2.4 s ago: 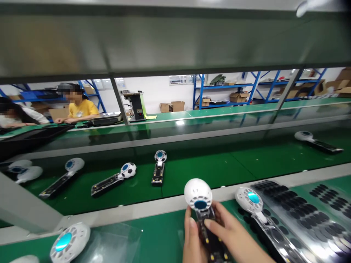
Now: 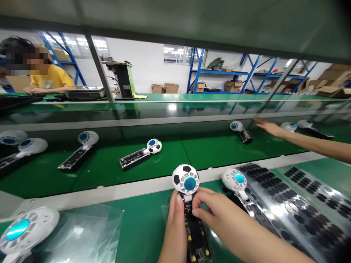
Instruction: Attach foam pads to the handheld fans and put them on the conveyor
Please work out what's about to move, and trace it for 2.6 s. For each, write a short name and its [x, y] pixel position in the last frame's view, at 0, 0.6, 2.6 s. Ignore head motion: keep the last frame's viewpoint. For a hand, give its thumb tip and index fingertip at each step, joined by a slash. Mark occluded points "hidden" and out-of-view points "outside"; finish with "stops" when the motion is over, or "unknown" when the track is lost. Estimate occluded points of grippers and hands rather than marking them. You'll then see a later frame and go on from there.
soccer-ball pattern handheld fan: [192, 212] [192, 209] [332, 122]
soccer-ball pattern handheld fan: [141, 154] [141, 154] [183, 156]
left hand: [178, 193]/[183, 186] [178, 194]/[181, 186] [163, 192]/[179, 185]
right hand: [197, 210]/[200, 218] [198, 212]/[196, 218] [179, 169]/[166, 164]

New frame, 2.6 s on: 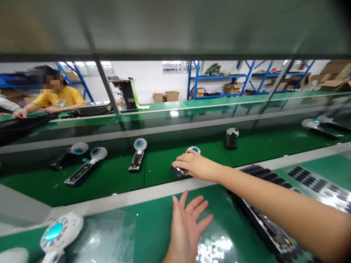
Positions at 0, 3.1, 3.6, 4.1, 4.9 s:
soccer-ball pattern handheld fan: [186, 162] [199, 196] [221, 142] [249, 139] [249, 139]
white-headed handheld fan: [138, 155] [138, 155] [138, 155] [194, 148] [198, 226]
left hand: [172, 196]/[186, 190] [186, 203]/[197, 204] unknown
right hand: [185, 174]/[173, 171] [198, 203]/[194, 187] [215, 148]/[214, 141] [193, 162]/[193, 157] unknown

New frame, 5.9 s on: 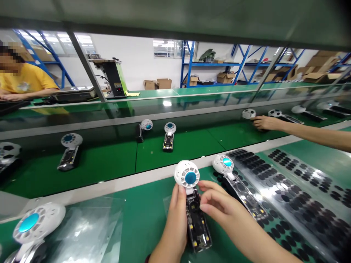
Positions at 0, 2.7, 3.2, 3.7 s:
white-headed handheld fan: [193, 206] [191, 130] stops
white-headed handheld fan: [169, 137] [192, 184] [187, 205] [190, 206]
right hand: [203, 205]/[205, 213] [204, 211]/[191, 201] unknown

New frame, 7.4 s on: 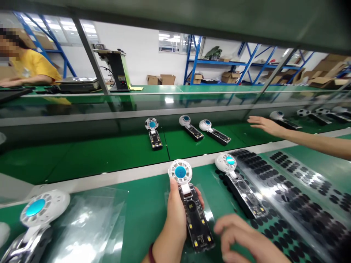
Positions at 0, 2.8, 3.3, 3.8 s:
white-headed handheld fan: [190, 205] [220, 122] stops
left hand: [172, 178]/[199, 193] [193, 187]/[196, 180] [188, 181]/[190, 180] [186, 181]/[191, 183]

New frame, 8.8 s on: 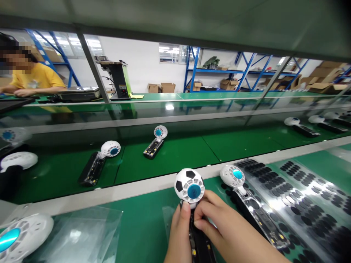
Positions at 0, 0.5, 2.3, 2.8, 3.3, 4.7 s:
soccer-ball pattern handheld fan: [196, 217] [193, 215] [213, 137] stops
white-headed handheld fan: [155, 141] [155, 141] [186, 150] [190, 176] [197, 232] [209, 238]
left hand: [187, 199]/[195, 196] [182, 198]/[194, 195] [168, 192]/[179, 185] unknown
right hand: [201, 222]/[198, 228] [200, 220]/[191, 207] [184, 173]/[179, 160] unknown

